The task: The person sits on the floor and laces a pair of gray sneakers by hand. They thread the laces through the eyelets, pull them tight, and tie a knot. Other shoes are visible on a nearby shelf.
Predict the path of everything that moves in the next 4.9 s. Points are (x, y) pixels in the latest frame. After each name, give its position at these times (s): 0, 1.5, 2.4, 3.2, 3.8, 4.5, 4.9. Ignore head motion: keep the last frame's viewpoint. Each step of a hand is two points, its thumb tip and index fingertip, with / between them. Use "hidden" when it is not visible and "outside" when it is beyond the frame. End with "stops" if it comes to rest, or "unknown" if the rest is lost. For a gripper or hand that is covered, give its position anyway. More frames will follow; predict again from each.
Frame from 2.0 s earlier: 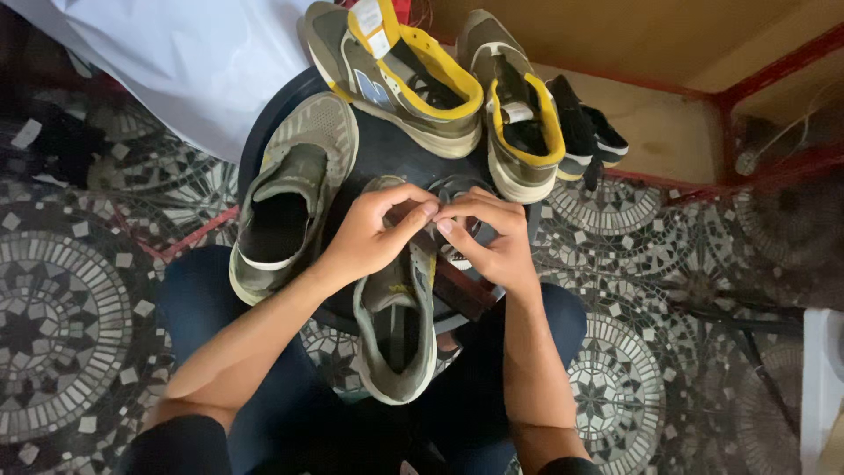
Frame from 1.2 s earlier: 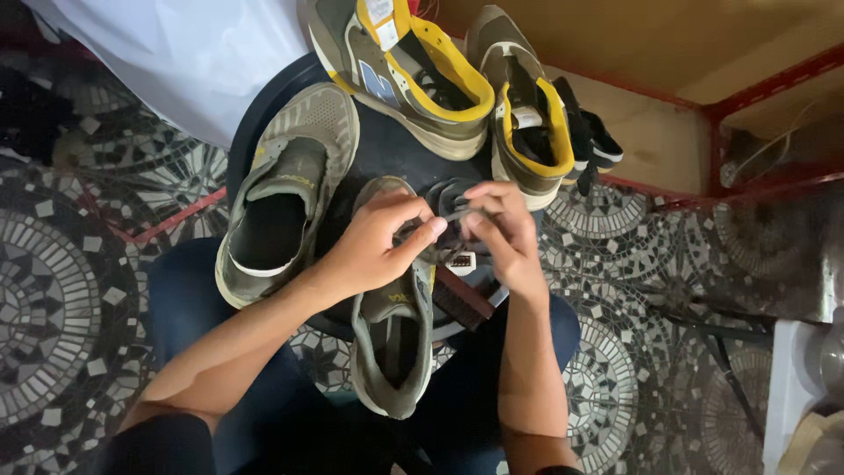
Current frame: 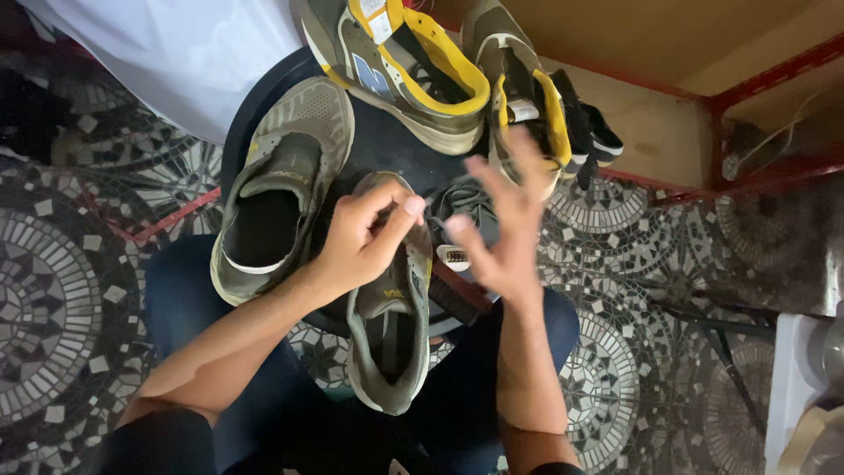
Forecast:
left hand: (421, 199)/(421, 222) (433, 221)/(416, 230) (419, 249)/(394, 252) (404, 256)/(397, 251) (405, 252)/(407, 246) stops
right hand: (455, 214)/(467, 161) (456, 214)/(450, 231) (445, 210)/(445, 218) (421, 231)/(419, 232) (428, 229)/(425, 230) (428, 228)/(429, 229) (429, 226)/(431, 234)

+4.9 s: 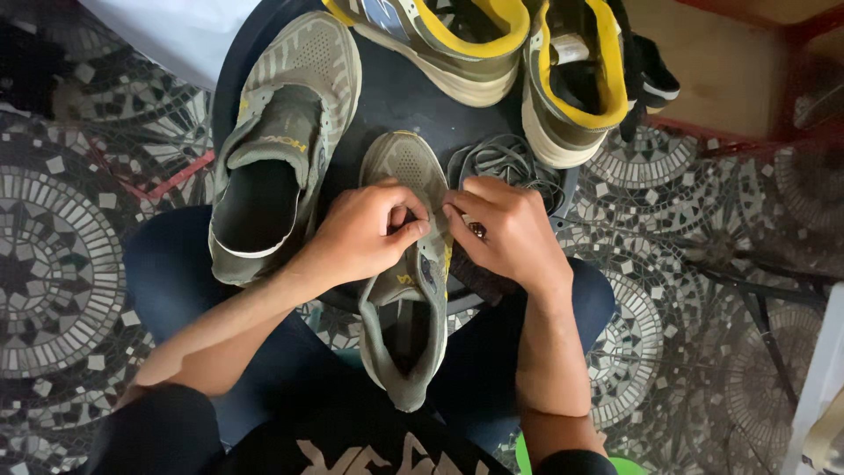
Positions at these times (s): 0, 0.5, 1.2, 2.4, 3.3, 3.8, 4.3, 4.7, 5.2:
gray shoelace: (479, 169) (480, 169) (479, 169) (478, 171) (470, 172) (471, 168) (473, 164) (425, 212) (415, 208)
left hand: (422, 230)/(422, 223) (424, 223)/(422, 220) (414, 229)/(413, 223) (420, 226)/(421, 219) (420, 224)/(416, 222) (419, 229)/(410, 224) (423, 231)/(408, 228) (414, 230)/(408, 231) (396, 224)/(390, 223)
right hand: (446, 204)/(449, 212) (446, 212)/(456, 221) (443, 214)/(464, 232) (442, 209)/(439, 218) (439, 213)/(435, 225) (412, 228)/(425, 213) (443, 225)/(433, 204) (449, 227)/(440, 192) (453, 222)/(446, 182)

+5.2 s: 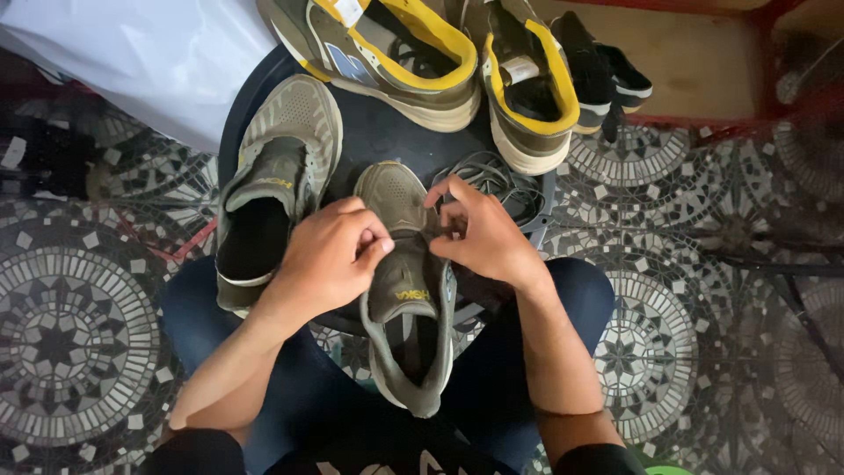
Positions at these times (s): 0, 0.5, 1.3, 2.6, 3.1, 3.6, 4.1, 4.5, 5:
gray sneaker: (406, 286) (406, 289) (404, 288) (408, 291) (436, 289) (426, 296) (421, 301) (430, 294) (425, 290)
gray shoelace: (409, 231) (407, 222) (408, 231) (411, 229) (369, 241) (415, 237) (425, 243) (363, 253) (367, 243)
left hand: (386, 246)/(381, 245) (413, 256)/(397, 232) (393, 245)/(382, 245) (391, 245)/(385, 256) (309, 264)/(337, 254) (340, 208)/(309, 185) (412, 250)/(404, 241) (330, 255)/(320, 259) (342, 220)/(328, 201)
right hand: (438, 237)/(427, 202) (425, 239)/(411, 221) (411, 252)/(419, 228) (452, 264)/(452, 258) (487, 248)/(490, 241) (461, 253)/(474, 252) (437, 259)/(454, 262) (474, 248)/(487, 250) (464, 252)/(478, 256)

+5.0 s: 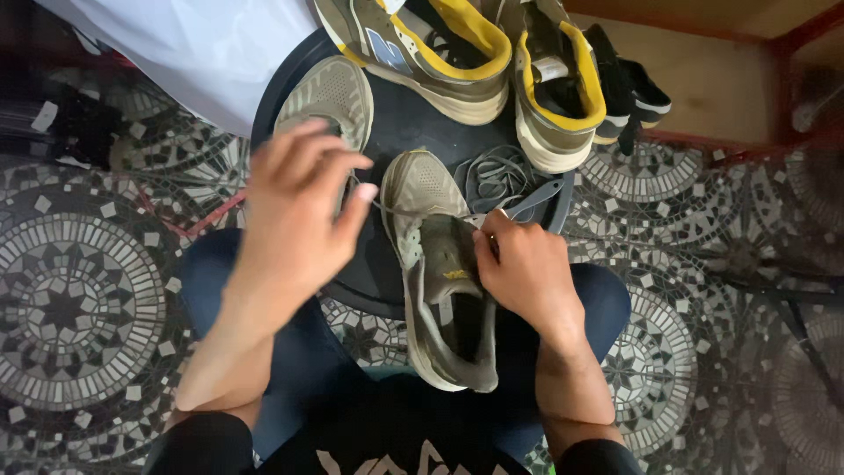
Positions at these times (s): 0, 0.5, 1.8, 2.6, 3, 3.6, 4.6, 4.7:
gray sneaker: (439, 270) (437, 273) (447, 274) (437, 281) (435, 277) (439, 277) (450, 330) (450, 330)
gray shoelace: (393, 211) (345, 167) (279, 220) (434, 226) (431, 230) (432, 223) (393, 237) (442, 258)
left hand: (371, 186)/(361, 167) (433, 221)/(423, 220) outside (419, 227)/(402, 219) (431, 237)/(415, 232) (409, 239)/(386, 244) (387, 299)/(402, 245) (424, 334)/(452, 272)
right hand: (480, 236)/(493, 241) (464, 239)/(480, 241) (490, 236)/(503, 234) (448, 237)/(466, 236) (446, 245)/(467, 256) (471, 236)/(488, 248) (468, 229)/(470, 223) (447, 250)/(450, 212)

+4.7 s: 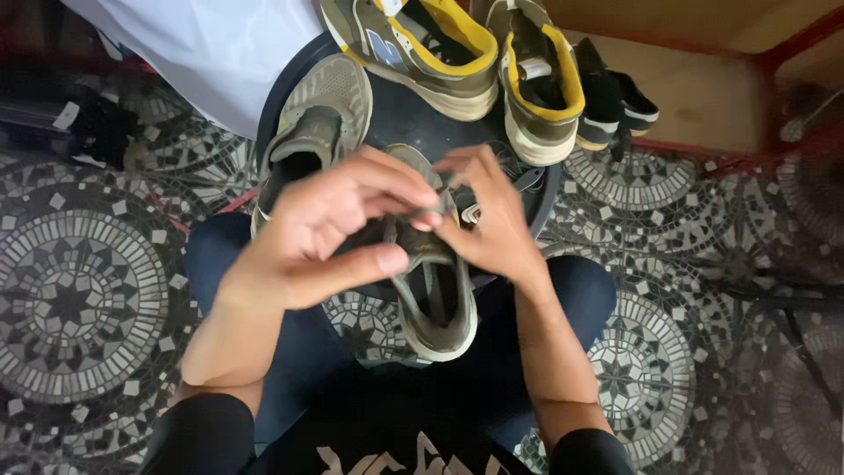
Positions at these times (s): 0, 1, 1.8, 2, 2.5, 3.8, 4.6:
gray sneaker: (429, 257) (422, 257) (429, 253) (429, 253) (429, 253) (421, 248) (410, 243)
gray shoelace: (425, 211) (405, 262) (412, 258) (435, 257) (399, 234) (426, 256) (402, 234)
left hand: (402, 255)/(426, 198) (460, 192)/(443, 193) (480, 171)/(454, 190) (432, 246)/(397, 263) (295, 179)/(326, 221) (410, 224)/(427, 206) (402, 195)/(389, 202)
right hand: (433, 216)/(437, 183) (421, 272)/(448, 288) (421, 272)/(423, 278) (419, 284)/(433, 275) (485, 176)/(478, 183) (470, 170)/(457, 170) (496, 150)/(488, 143)

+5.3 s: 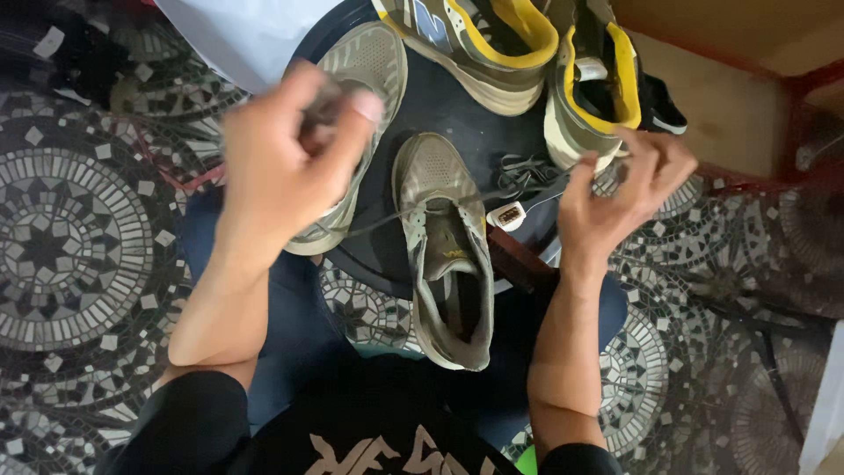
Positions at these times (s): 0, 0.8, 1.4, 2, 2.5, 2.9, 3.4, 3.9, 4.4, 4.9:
gray shoelace: (415, 207) (454, 200) (514, 188) (470, 179) (455, 201) (450, 199) (425, 141) (451, 187) (307, 150) (342, 171)
left hand: (367, 101)/(341, 124) (462, 216)/(458, 171) (464, 221)/(443, 185) (467, 166)/(460, 161) (334, 67)/(351, 90) outside/(140, 7) (441, 157)/(456, 160) (442, 166)/(460, 170) (72, 55)/(116, 61) (210, 47)/(221, 103)
right hand: (593, 161)/(608, 131) (477, 201)/(483, 193) (666, 163)/(665, 156) (465, 201)/(480, 195) (559, 189)/(553, 211) (731, 179)/(713, 175) (523, 170)/(562, 120) (469, 235)/(476, 238) (474, 190)/(462, 178) (479, 187)/(508, 204)

